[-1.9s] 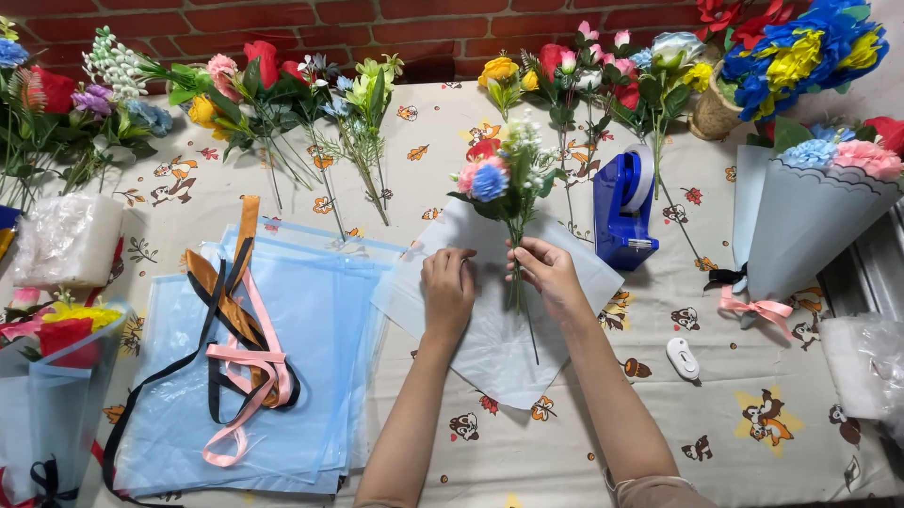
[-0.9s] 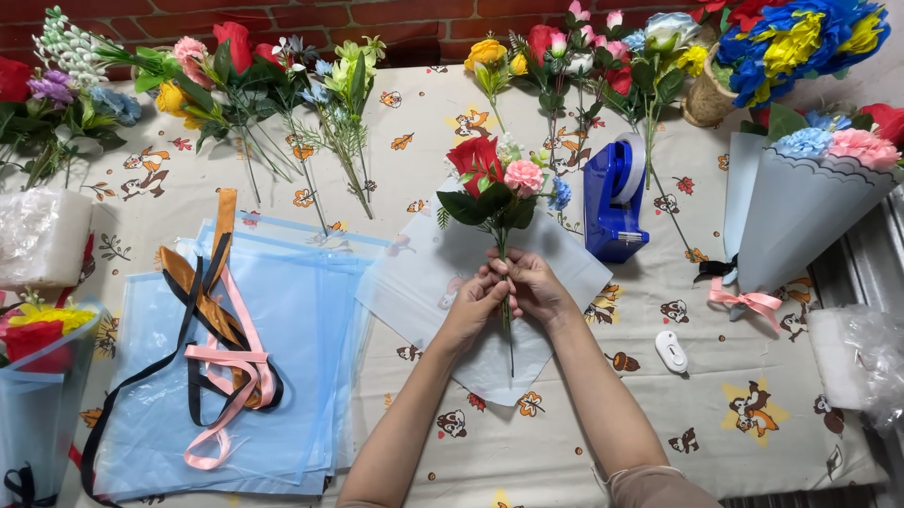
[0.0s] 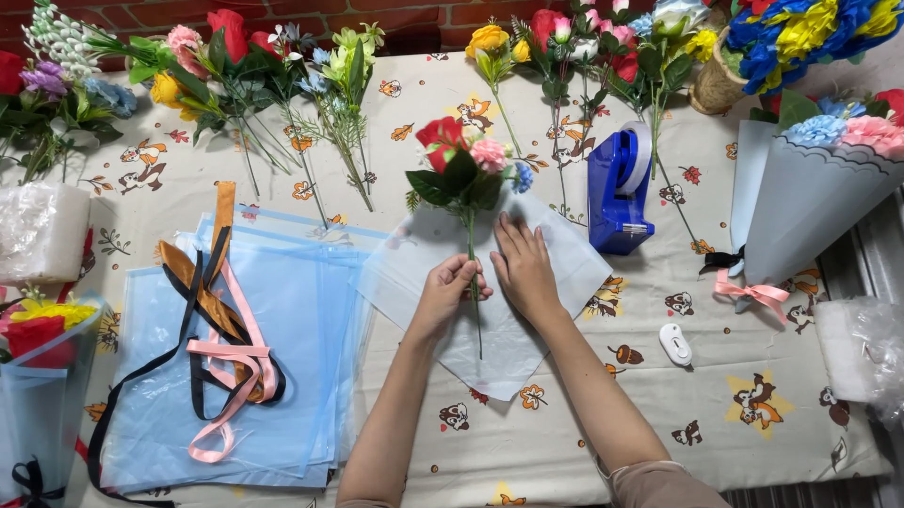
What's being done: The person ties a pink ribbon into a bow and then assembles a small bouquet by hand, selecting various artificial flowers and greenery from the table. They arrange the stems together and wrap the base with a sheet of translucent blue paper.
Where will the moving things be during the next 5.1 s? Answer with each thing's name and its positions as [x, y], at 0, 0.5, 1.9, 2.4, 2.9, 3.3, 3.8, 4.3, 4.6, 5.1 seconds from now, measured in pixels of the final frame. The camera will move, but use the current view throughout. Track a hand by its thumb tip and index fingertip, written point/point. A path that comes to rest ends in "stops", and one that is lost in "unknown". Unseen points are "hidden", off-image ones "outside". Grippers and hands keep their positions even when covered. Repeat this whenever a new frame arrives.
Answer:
small bouquet with red rose, pink and blue flowers: [468, 174] [470, 174] [479, 201] stops
left hand: [474, 260]/[482, 270] [478, 263]/[484, 274] [491, 288]/[480, 282] [487, 287]/[479, 279] [486, 291]/[478, 282] [486, 290]/[473, 279] [482, 288]/[480, 278] stops
right hand: [492, 251]/[494, 222] [497, 254]/[492, 228] [481, 257]/[491, 267] [476, 258]/[489, 266] [476, 259]/[492, 269] [475, 259]/[491, 271] [476, 259]/[492, 270] [479, 258]/[491, 270] [543, 212]/[542, 228] [627, 210]/[629, 220]

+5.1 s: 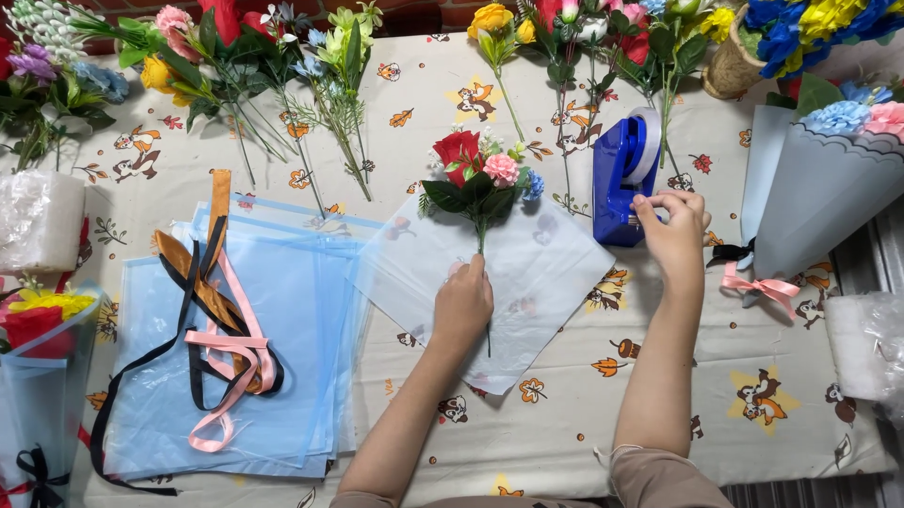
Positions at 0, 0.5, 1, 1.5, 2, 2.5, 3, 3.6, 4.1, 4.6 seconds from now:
right hand: [636, 199]/[637, 210] [650, 202]/[643, 209] [643, 239]/[638, 247] [648, 243]/[647, 255] [658, 240]/[650, 229] [553, 243]/[540, 198] [483, 245]/[490, 225] [481, 253]/[490, 233] stops

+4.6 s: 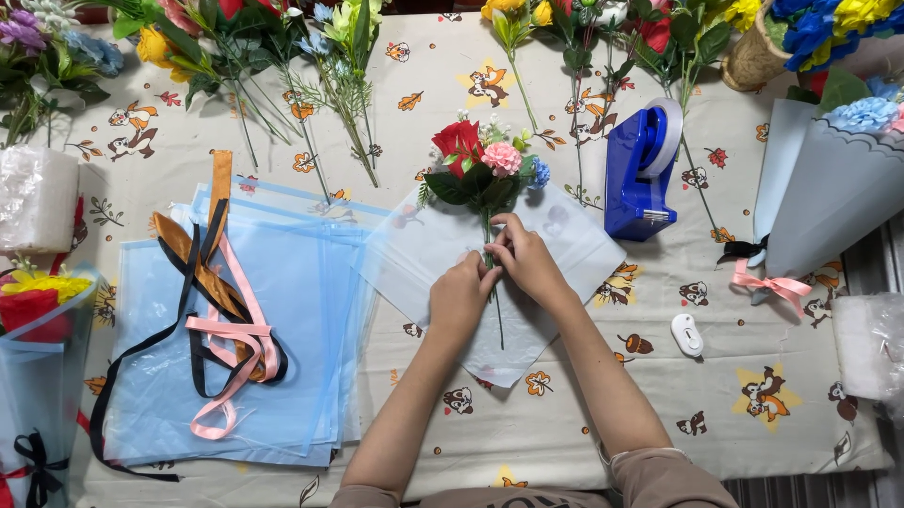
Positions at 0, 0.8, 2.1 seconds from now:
left hand: [498, 270]/[483, 277] [480, 248]/[468, 251] [480, 248]/[463, 245]
right hand: [486, 247]/[492, 224] [486, 246]/[491, 223] [491, 249]/[498, 252]

